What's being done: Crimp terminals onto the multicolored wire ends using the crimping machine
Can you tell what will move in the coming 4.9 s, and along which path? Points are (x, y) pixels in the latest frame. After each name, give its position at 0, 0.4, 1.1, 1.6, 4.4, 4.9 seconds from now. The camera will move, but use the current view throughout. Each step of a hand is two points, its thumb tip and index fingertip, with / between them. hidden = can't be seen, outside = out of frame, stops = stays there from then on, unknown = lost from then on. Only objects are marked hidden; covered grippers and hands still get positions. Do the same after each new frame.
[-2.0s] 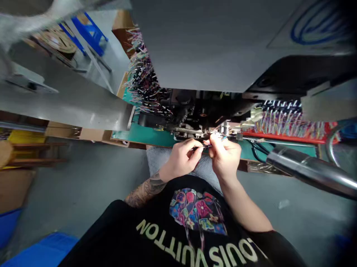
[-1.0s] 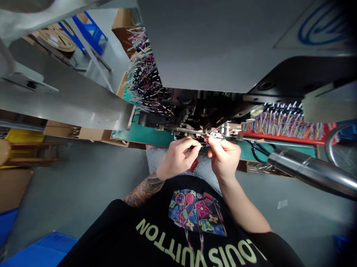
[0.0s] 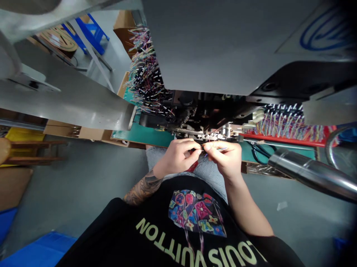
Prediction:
short black cable with multicolored wires: hidden hidden hidden hidden (156, 146) (203, 159)
left hand: (200, 149)/(201, 154) (200, 147)/(202, 152) (199, 146)/(200, 150) (199, 150)/(196, 157) (154, 147)/(152, 149) (197, 160)/(197, 163)
right hand: (203, 144)/(203, 148) (215, 137)/(214, 147) (213, 136)/(212, 150) (209, 144)/(213, 160) unknown

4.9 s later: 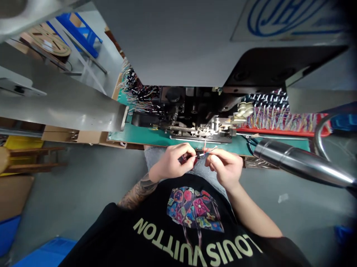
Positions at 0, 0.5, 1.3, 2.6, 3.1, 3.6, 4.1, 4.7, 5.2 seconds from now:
short black cable with multicolored wires: (197, 155) (201, 144) stops
left hand: (192, 157)/(192, 159) (197, 146)/(198, 146) (195, 147)/(195, 148) (193, 144)/(194, 145) (192, 147)/(193, 150) (193, 144)/(194, 146) (192, 143)/(194, 145) (198, 150)/(196, 153) (199, 146)/(199, 148)
right hand: (209, 153)/(205, 153) (208, 135)/(204, 153) (202, 135)/(200, 150) (204, 133)/(204, 149) (203, 137)/(204, 148) (207, 133)/(207, 145) (206, 132)/(209, 147) (203, 144)/(200, 147) (203, 133)/(208, 152)

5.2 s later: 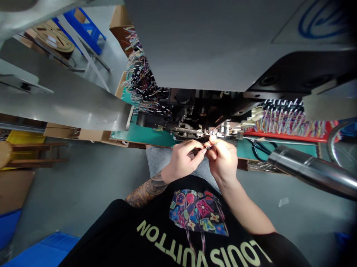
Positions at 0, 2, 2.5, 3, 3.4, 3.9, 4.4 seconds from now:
short black cable with multicolored wires: hidden hidden hidden (164, 149) (199, 155) (205, 150) (206, 147)
left hand: (204, 149)/(204, 151) (154, 104)/(150, 95) (151, 105)/(147, 99) (165, 151)/(166, 149) (198, 156)/(197, 154) (203, 151)/(206, 152) (202, 149)/(204, 150)

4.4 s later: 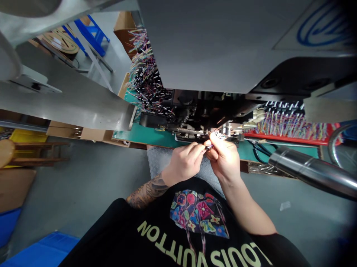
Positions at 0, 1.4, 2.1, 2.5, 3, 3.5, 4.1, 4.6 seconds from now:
right hand: (211, 133)/(206, 147) (205, 140)/(204, 155) (213, 135)/(208, 144) (208, 137)/(207, 148) (214, 137)/(211, 147) (211, 137)/(209, 149) (206, 145)/(206, 144) (214, 138)/(212, 145)

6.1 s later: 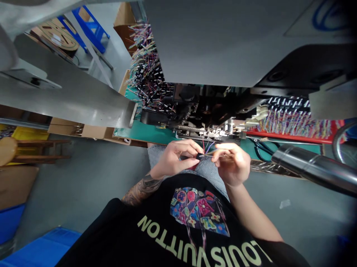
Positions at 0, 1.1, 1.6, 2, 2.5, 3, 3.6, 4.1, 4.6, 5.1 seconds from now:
short black cable with multicolored wires: (202, 155) (316, 132) hidden hidden hidden hidden hidden hidden hidden hidden
short black cable with multicolored wires: hidden hidden hidden (181, 161) (203, 155) (208, 148) (207, 146) stops
left hand: (202, 158)/(196, 161) (153, 105)/(151, 105) (145, 127)/(143, 124) (184, 166)/(176, 166) (203, 157)/(200, 160) (204, 149)/(202, 152) (203, 146)/(202, 151) stops
right hand: (229, 149)/(211, 147) (322, 131)/(331, 143) (307, 106)/(307, 117) (273, 132)/(269, 142) (211, 150)/(203, 154) (213, 138)/(212, 156) (214, 132)/(209, 147) (215, 136)/(207, 147) (212, 134)/(206, 145) (214, 133)/(208, 144)

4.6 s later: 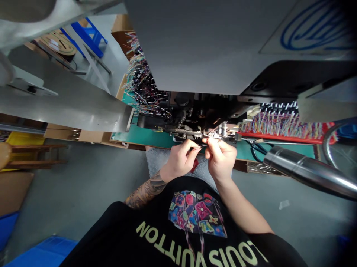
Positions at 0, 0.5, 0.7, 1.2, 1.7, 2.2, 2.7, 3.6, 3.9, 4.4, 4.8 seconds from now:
right hand: (208, 137)/(203, 147) (210, 136)/(205, 146) (209, 135)/(206, 149) (209, 147)/(207, 144) (209, 141)/(207, 151) (208, 135)/(207, 149) (203, 145)/(199, 148) (199, 153)/(197, 154) (202, 148)/(202, 152) (211, 137)/(213, 150) (211, 136)/(212, 150)

